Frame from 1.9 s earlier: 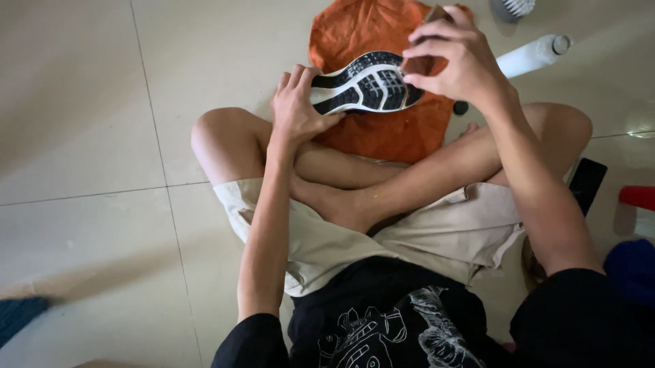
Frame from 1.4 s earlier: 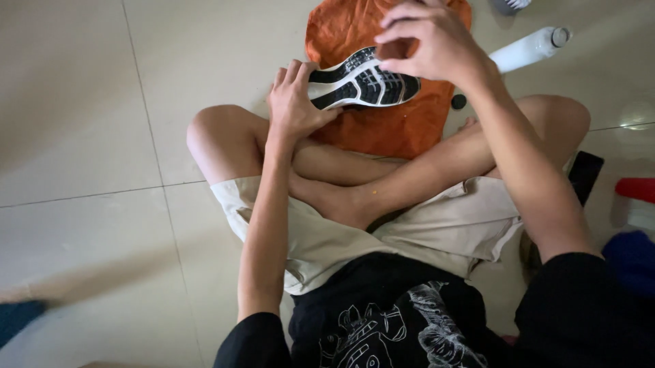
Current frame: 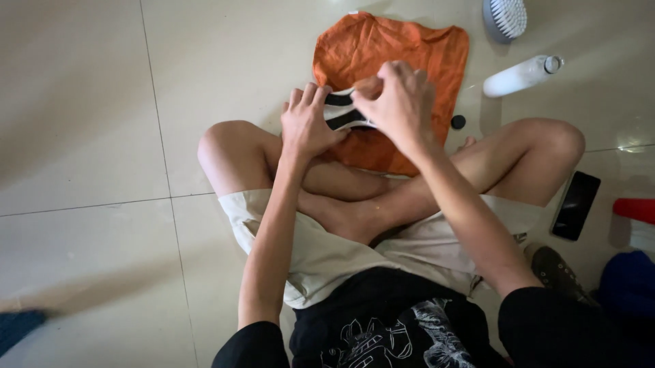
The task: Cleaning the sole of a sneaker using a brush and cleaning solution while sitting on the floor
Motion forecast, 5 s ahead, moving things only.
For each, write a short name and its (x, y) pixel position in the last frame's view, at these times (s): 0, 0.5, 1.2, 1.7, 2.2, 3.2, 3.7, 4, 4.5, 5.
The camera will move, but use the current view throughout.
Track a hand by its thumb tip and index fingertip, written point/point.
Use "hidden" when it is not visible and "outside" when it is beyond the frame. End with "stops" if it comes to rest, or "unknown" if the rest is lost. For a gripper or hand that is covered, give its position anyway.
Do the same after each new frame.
brown wooden shoe brush: (372, 87) (364, 89) (374, 93) (387, 109) (397, 111) (404, 95) (407, 94) (390, 94) (423, 97) (410, 110)
left hand: (345, 132)/(329, 93) (343, 131)/(328, 96) (345, 129)/(326, 91) (345, 127)/(327, 93) (340, 135)/(329, 92) (350, 138)/(339, 101) stops
right hand: (360, 89)/(383, 84) (349, 87)/(374, 87) (356, 98)/(380, 88) (369, 117)/(391, 101) (381, 130)/(393, 98) (389, 101)/(411, 87) (396, 95)/(412, 85) (377, 101)/(395, 84) (405, 95)/(426, 88) (394, 113)/(414, 102)

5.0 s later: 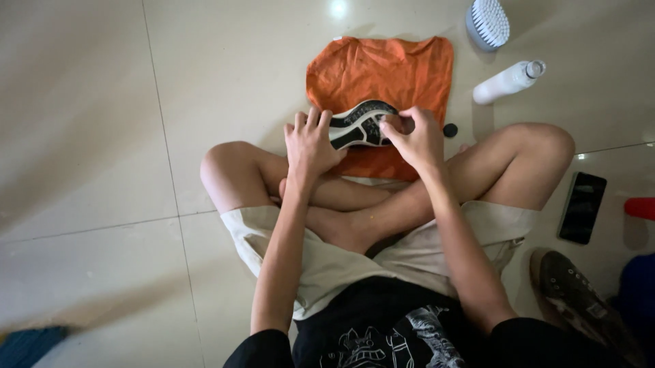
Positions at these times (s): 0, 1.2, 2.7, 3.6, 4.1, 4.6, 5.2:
black and white sneaker: (352, 127) (349, 117) (345, 107) (346, 106) (348, 112) stops
brown wooden shoe brush: (398, 124) (381, 113) (370, 123) (366, 122) (380, 107) (374, 121) (384, 109)
left hand: (345, 153)/(328, 118) (330, 124)/(343, 81) (328, 114)/(342, 79) (332, 119)/(344, 77) (336, 123)/(345, 78) (337, 121)/(345, 78) (329, 124)/(344, 80)
right hand: (383, 127)/(402, 116) (367, 132)/(383, 85) (358, 140)/(362, 106) (353, 148)/(363, 104) (361, 124)/(379, 90) (358, 144)/(372, 107) (369, 124)/(385, 93)

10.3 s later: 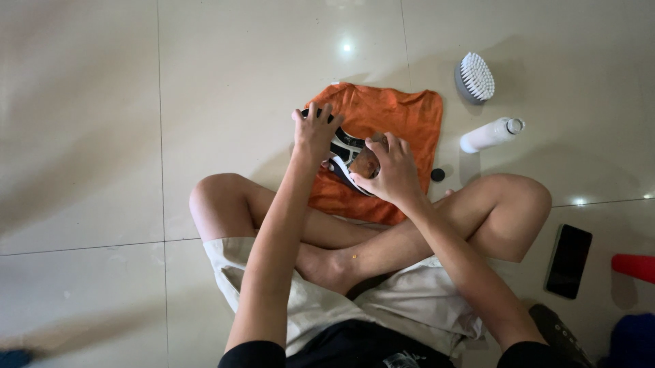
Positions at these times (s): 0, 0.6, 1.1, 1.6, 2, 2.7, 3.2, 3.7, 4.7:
left hand: (320, 160)/(336, 123) (319, 165)/(325, 129) (318, 165)/(322, 141) (316, 158)/(327, 142) (319, 156)/(328, 142) (313, 152)/(333, 129) (320, 147)/(335, 131) (313, 157)/(333, 125) (312, 158)/(336, 123)

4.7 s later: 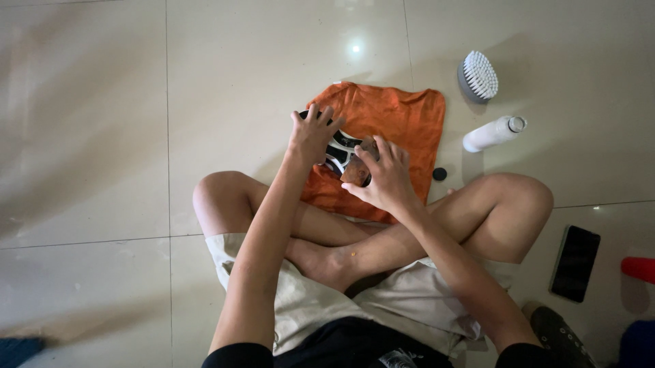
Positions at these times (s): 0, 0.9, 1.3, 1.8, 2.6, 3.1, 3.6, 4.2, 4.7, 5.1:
brown wooden shoe brush: (359, 166) (358, 165) (358, 165) (358, 166) (355, 168) (352, 172) (349, 178) (346, 183) stops
right hand: (349, 187)/(357, 148) (348, 186)/(357, 147) (349, 186)/(358, 148) (349, 187)/(358, 148) (346, 189)/(355, 151) (345, 195)/(351, 155) (338, 201)/(346, 162) (334, 204)/(342, 166) (334, 206)/(339, 168) (333, 209)/(339, 171)

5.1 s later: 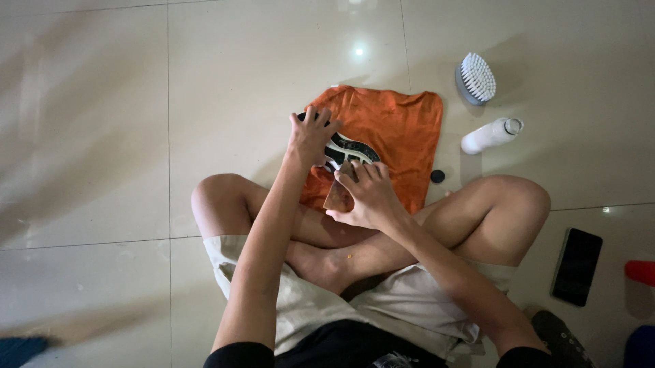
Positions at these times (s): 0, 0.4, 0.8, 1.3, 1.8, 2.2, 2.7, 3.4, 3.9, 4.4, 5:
brown wooden shoe brush: (341, 189) (354, 170) (368, 159) (364, 168) (361, 179) (364, 173) (364, 175) (363, 175) (379, 152) (374, 157) (361, 174)
left hand: (315, 163)/(334, 130) (316, 163)/(334, 128) (315, 164)/(332, 131) (316, 165)/(332, 133) (331, 161)/(337, 124) (330, 161)/(338, 122) (336, 164)/(339, 123) (332, 161)/(339, 123) (335, 160)/(339, 123) (335, 161)/(340, 121) (323, 159)/(334, 131)
right hand: (330, 211)/(335, 173) (343, 191)/(351, 152) (355, 175)/(368, 140) (357, 189)/(364, 152) (346, 198)/(363, 165) (351, 190)/(367, 158) (349, 190)/(366, 157) (351, 192)/(366, 160) (366, 171)/(382, 137) (360, 175)/(376, 142) (350, 188)/(362, 156)

